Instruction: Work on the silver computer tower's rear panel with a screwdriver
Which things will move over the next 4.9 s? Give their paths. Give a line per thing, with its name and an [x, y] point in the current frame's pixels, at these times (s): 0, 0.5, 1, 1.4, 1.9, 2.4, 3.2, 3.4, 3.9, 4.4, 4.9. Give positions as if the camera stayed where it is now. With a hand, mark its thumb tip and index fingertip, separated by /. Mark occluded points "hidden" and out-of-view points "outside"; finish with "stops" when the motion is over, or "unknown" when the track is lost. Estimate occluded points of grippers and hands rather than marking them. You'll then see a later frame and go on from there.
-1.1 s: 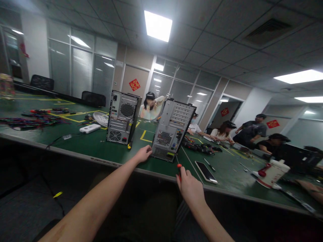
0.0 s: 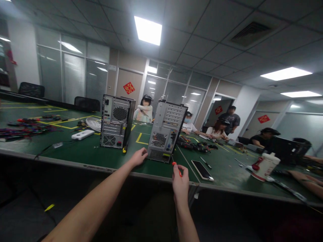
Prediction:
red and black screwdriver: [175, 166] [175, 170] [176, 169] [175, 170] [175, 169] [175, 170] [176, 167] [176, 167] [177, 166] [179, 168] [177, 174]
left hand: [147, 154]/[147, 154] [147, 154]/[147, 154] [147, 154]/[147, 154] [147, 154]/[147, 154] [148, 154]/[147, 154] [147, 154]/[147, 154] [148, 154]/[148, 154] [148, 154]/[148, 154] [148, 154]/[148, 154] [140, 147]/[142, 146] [142, 155]/[143, 155]
right hand: [176, 164]/[177, 167] [180, 166]/[176, 171] [173, 169]/[176, 171] [174, 173]/[175, 168] [174, 171]/[176, 172] [175, 172]/[177, 174] [177, 169]/[180, 171] [176, 170]/[179, 174] [176, 167]/[179, 172] [178, 169]/[181, 173] [176, 176]/[179, 182]

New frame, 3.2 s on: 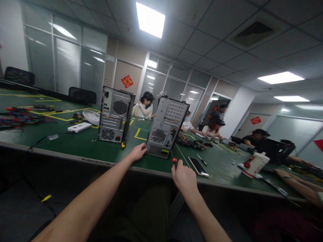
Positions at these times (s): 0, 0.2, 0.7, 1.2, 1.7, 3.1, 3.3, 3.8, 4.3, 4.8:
red and black screwdriver: [175, 163] [175, 163] [176, 162] [177, 163] [176, 170] [156, 171] stops
left hand: [147, 149]/[147, 150] [147, 149]/[147, 149] [147, 149]/[147, 149] [139, 142]/[141, 142] [141, 150]/[141, 150] [144, 153]/[144, 152] [144, 153]/[144, 152] [144, 154]/[144, 153] [144, 154]/[144, 154] [144, 152]/[145, 149]
right hand: [175, 165]/[179, 167] [174, 165]/[178, 169] [175, 163]/[178, 168] [176, 164]/[179, 169] [175, 171]/[177, 177] [155, 173]/[156, 175] [156, 173]/[156, 174] [158, 172]/[158, 167] [155, 172]/[155, 170] [155, 171]/[156, 173]

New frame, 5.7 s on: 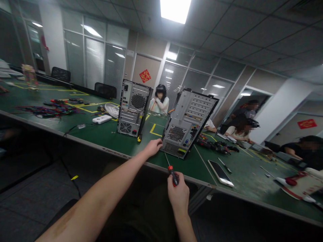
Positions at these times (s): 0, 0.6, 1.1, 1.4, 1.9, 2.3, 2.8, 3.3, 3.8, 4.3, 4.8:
red and black screwdriver: [172, 173] [171, 171] [170, 170] [169, 170] [170, 169] [168, 167] [163, 168] [165, 169] [167, 171] [170, 169] [171, 168]
right hand: [172, 175]/[172, 174] [169, 173]/[170, 173] [169, 172]/[170, 172] [169, 172]/[169, 172] [169, 171]/[170, 172] [168, 171]/[168, 168] [160, 171]/[162, 166] [164, 174]/[163, 168] [166, 176]/[166, 171] [170, 175]/[169, 168] [171, 172]/[170, 167]

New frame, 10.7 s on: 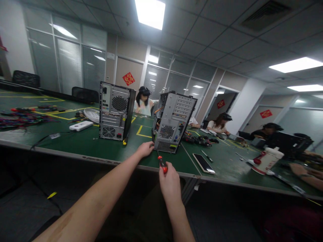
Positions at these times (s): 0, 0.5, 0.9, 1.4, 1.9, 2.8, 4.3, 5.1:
left hand: [154, 147]/[155, 146] [154, 147]/[155, 146] [154, 147]/[155, 146] [155, 146]/[155, 146] [155, 146]/[155, 149] [156, 145]/[154, 149] [155, 145]/[154, 149] [93, 197]/[83, 199]
right hand: [163, 167]/[163, 164] [163, 170]/[162, 165] [159, 171]/[163, 167] [158, 174]/[161, 168] [157, 176]/[162, 170] [161, 176]/[162, 167] [161, 177]/[162, 168] [161, 174]/[165, 167]

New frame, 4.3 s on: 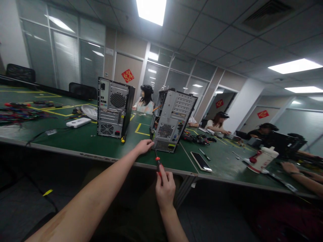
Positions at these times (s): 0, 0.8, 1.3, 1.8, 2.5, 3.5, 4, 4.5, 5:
left hand: [154, 143]/[152, 147] [90, 194]/[81, 195] unknown

